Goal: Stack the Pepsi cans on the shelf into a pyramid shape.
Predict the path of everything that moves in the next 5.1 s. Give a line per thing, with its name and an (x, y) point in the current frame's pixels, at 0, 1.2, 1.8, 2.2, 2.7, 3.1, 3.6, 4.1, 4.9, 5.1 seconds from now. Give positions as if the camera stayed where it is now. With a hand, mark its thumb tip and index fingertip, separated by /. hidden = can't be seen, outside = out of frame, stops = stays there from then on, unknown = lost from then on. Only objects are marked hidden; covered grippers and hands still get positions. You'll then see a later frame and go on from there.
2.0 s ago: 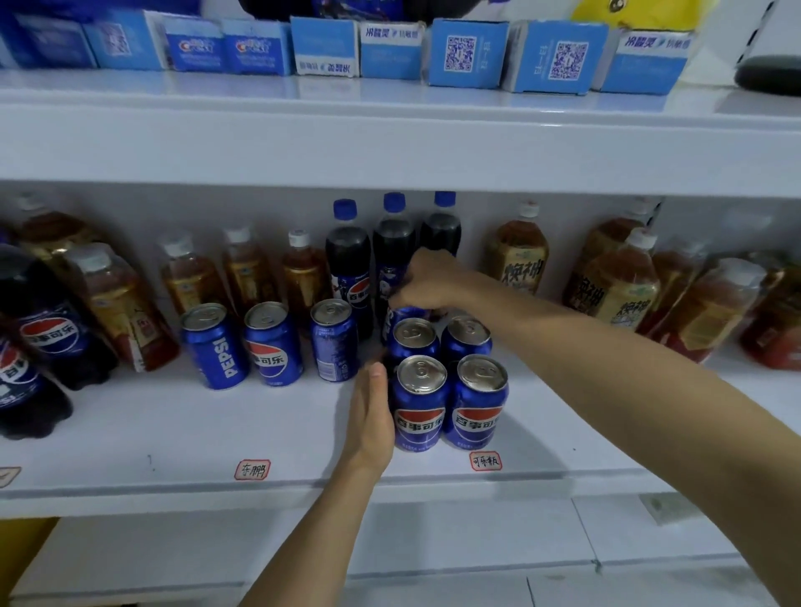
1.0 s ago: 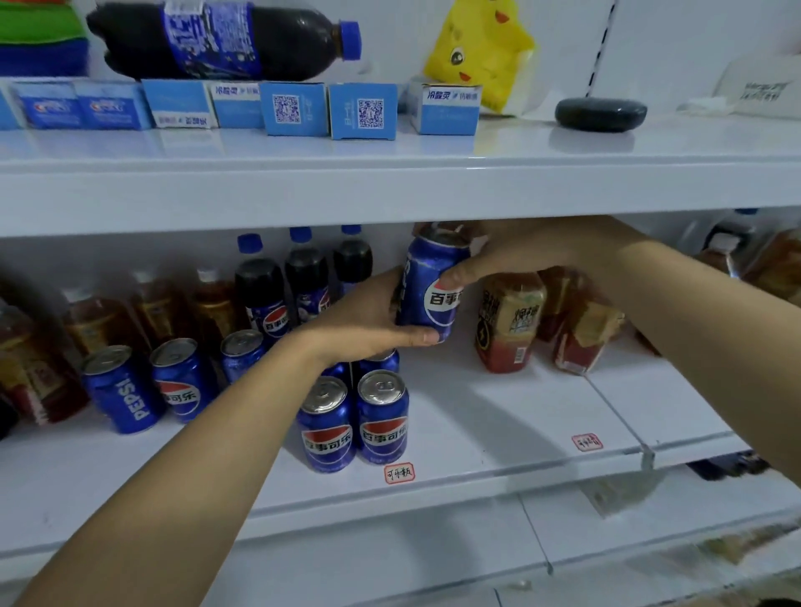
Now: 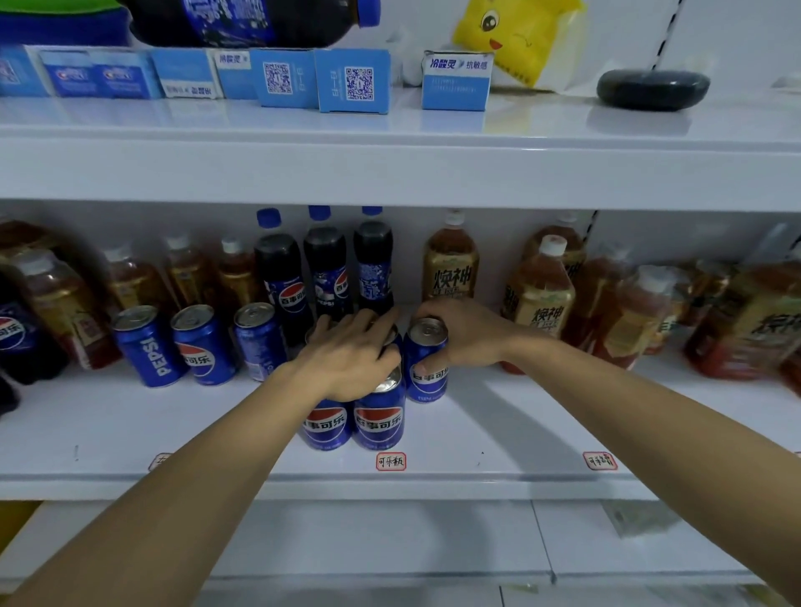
blue Pepsi can: (427, 359) (423, 358) (419, 360) (417, 361) (408, 376) stops
blue Pepsi can: (259, 339) (259, 339) (259, 339) (259, 339) (259, 339) (236, 326) (367, 275) (461, 349) (431, 400) (431, 401)
left hand: (394, 343)/(396, 306) (392, 344)/(393, 310) (392, 346)/(394, 312) (393, 345)/(395, 316) (248, 368)/(256, 369) (198, 380)/(194, 317) (376, 326)/(346, 254) (390, 349)/(402, 302) (394, 346)/(385, 308) (394, 344)/(385, 307)
right hand: (416, 371)/(414, 334) (417, 374)/(411, 328) (418, 377)/(414, 331) (419, 380)/(412, 328) (253, 310)/(261, 294) (233, 327)/(233, 301) (345, 259)/(347, 230) (458, 360)/(440, 306) (436, 416)/(401, 350) (438, 417)/(407, 352)

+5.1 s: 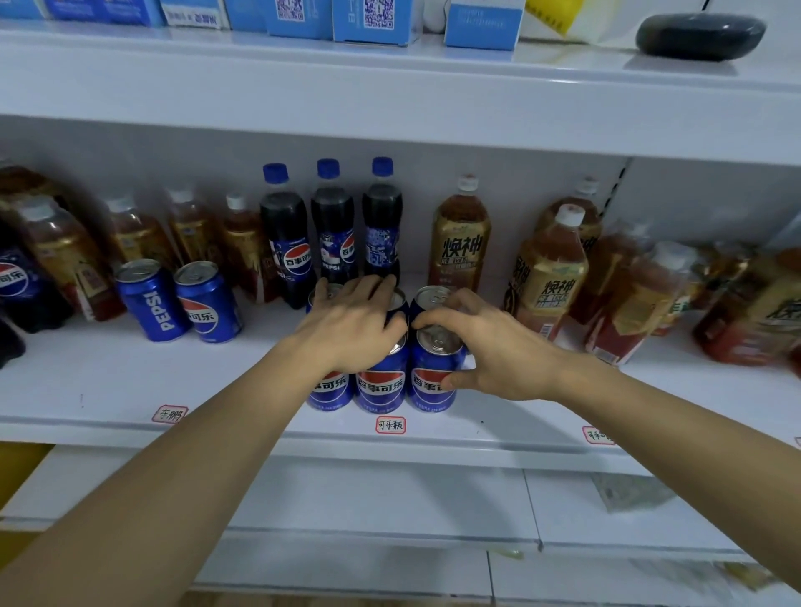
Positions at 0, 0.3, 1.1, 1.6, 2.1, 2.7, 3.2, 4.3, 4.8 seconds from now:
left hand: (400, 310)/(392, 272) (401, 310)/(393, 272) (353, 364)/(302, 289) (365, 400)/(323, 332) (311, 341)/(302, 322) (350, 400)/(324, 334) (346, 399)/(319, 334) (346, 398)/(322, 336) (348, 402)/(327, 335)
right hand: (440, 384)/(413, 318) (439, 385)/(413, 321) (483, 306)/(460, 281) (443, 326)/(407, 296) (428, 298)/(400, 269) (354, 284)/(369, 304) (327, 258)/(345, 284) (422, 268)/(421, 291) (405, 247)/(399, 259)

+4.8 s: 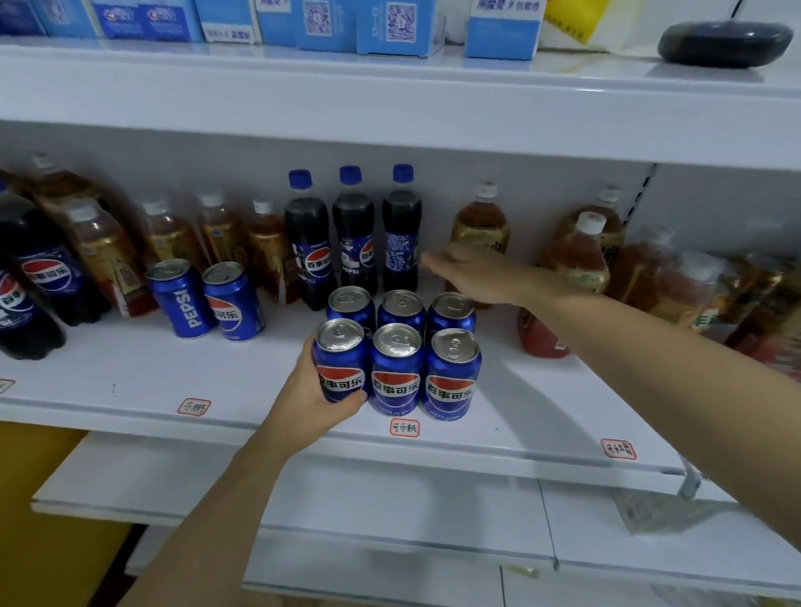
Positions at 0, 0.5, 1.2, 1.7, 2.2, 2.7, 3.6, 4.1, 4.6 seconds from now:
blue Pepsi can: (233, 300) (226, 307) (335, 232) (517, 277) (500, 335) (502, 339) (501, 342) (496, 326) (496, 326)
left hand: (362, 402)/(345, 336) (283, 408)/(264, 340) (355, 286)/(330, 234) (456, 302)/(453, 299) (458, 319)/(463, 295) (459, 321)/(456, 306) (459, 322)/(459, 298) (268, 315)/(274, 296) (116, 347)/(111, 304)
right hand: (422, 251)/(416, 263) (196, 285)/(218, 275) (324, 210)/(332, 177) (504, 284)/(508, 236) (493, 342)/(485, 303) (491, 350)/(482, 306) (488, 355)/(478, 308) (288, 259)/(292, 247) (141, 301)/(172, 274)

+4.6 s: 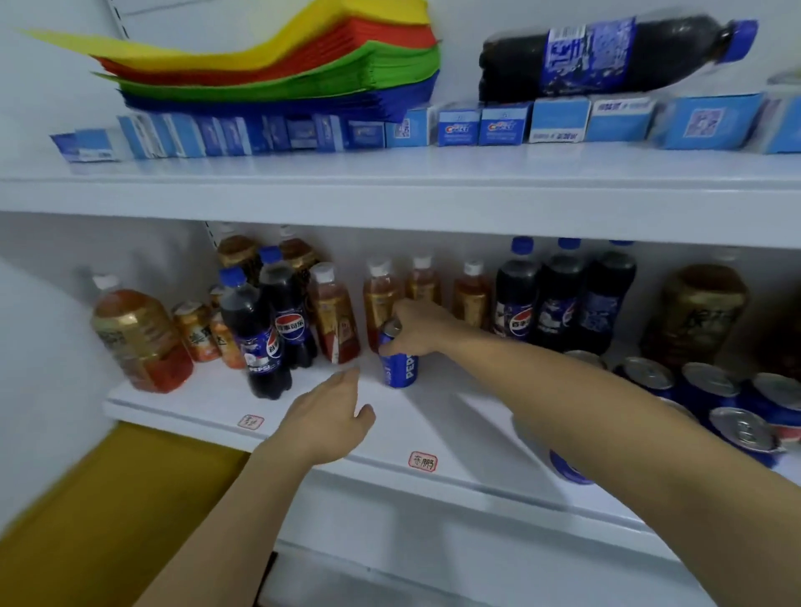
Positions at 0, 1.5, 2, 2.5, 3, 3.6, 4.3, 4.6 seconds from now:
blue Pepsi can: (776, 403) (776, 403) (776, 403) (776, 403) (776, 403) (776, 403) (776, 403) (796, 401)
blue Pepsi can: (399, 355) outside (800, 476) stops
left hand: (373, 399)/(358, 357) (750, 398)/(723, 358) (730, 392)/(709, 357) (736, 391)/(712, 353) (733, 395)/(711, 353) (735, 394)/(713, 353) (733, 393)/(714, 354) (741, 382)/(715, 353)
right hand: (376, 354)/(392, 330) outside/(799, 413) outside/(790, 428) outside outside outside/(792, 414) outside/(778, 353) (766, 403)/(752, 385)

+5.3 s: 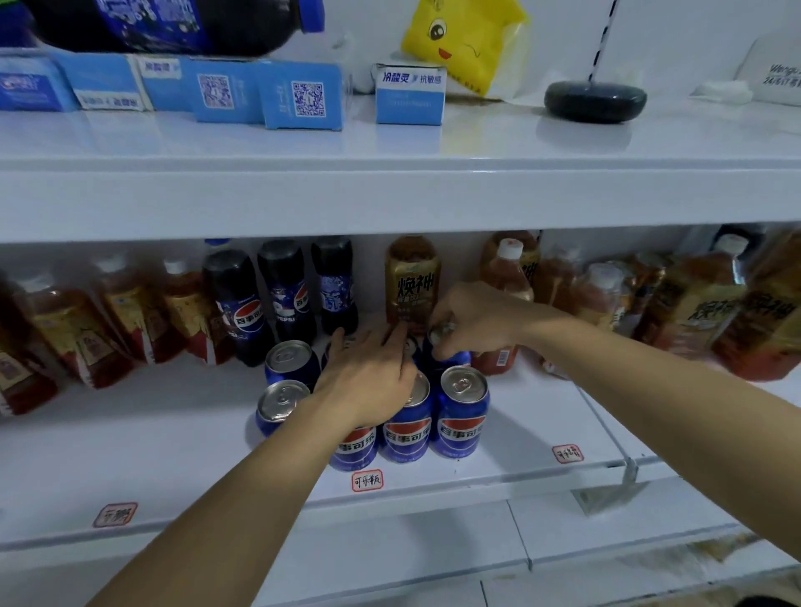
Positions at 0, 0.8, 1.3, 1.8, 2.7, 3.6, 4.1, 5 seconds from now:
left hand: (408, 357)/(404, 327) (395, 320)/(397, 303) (305, 489)/(254, 383) (322, 476)/(297, 416) (321, 472)/(292, 415) stops
right hand: (436, 354)/(441, 345) (446, 308)/(445, 305) (454, 459)/(463, 360) (448, 457)/(448, 367) (454, 404)/(449, 357) (453, 407)/(445, 359) (449, 325)/(450, 310) (464, 429)/(477, 337)

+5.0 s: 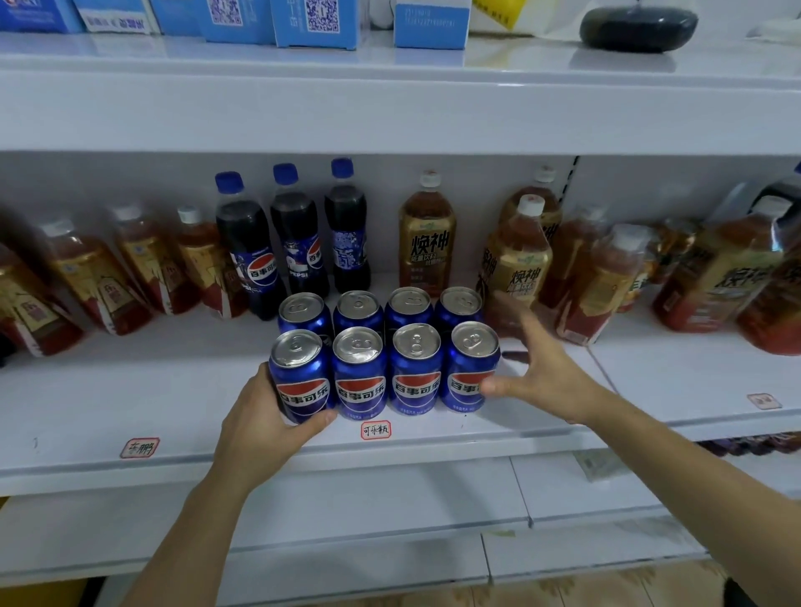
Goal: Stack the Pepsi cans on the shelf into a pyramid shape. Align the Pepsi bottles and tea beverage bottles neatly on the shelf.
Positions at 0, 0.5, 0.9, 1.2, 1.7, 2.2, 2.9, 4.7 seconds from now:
Pepsi bottle with blue cap: (249, 247) (249, 247) (249, 247) (249, 247) (249, 247) (225, 274) (392, 326) (494, 301)
left hand: (335, 415)/(301, 363) (334, 415)/(298, 364) (333, 416)/(299, 364) (334, 415)/(298, 365) (322, 426)/(291, 363) (208, 387)/(190, 345) (386, 431)/(355, 371) (546, 341)/(499, 315)
right hand: (472, 383)/(491, 296) (463, 409)/(476, 324) (463, 404)/(467, 329) (470, 408)/(481, 310) (212, 212)/(216, 161) (181, 232)/(194, 226) (367, 202)/(362, 238) unknown

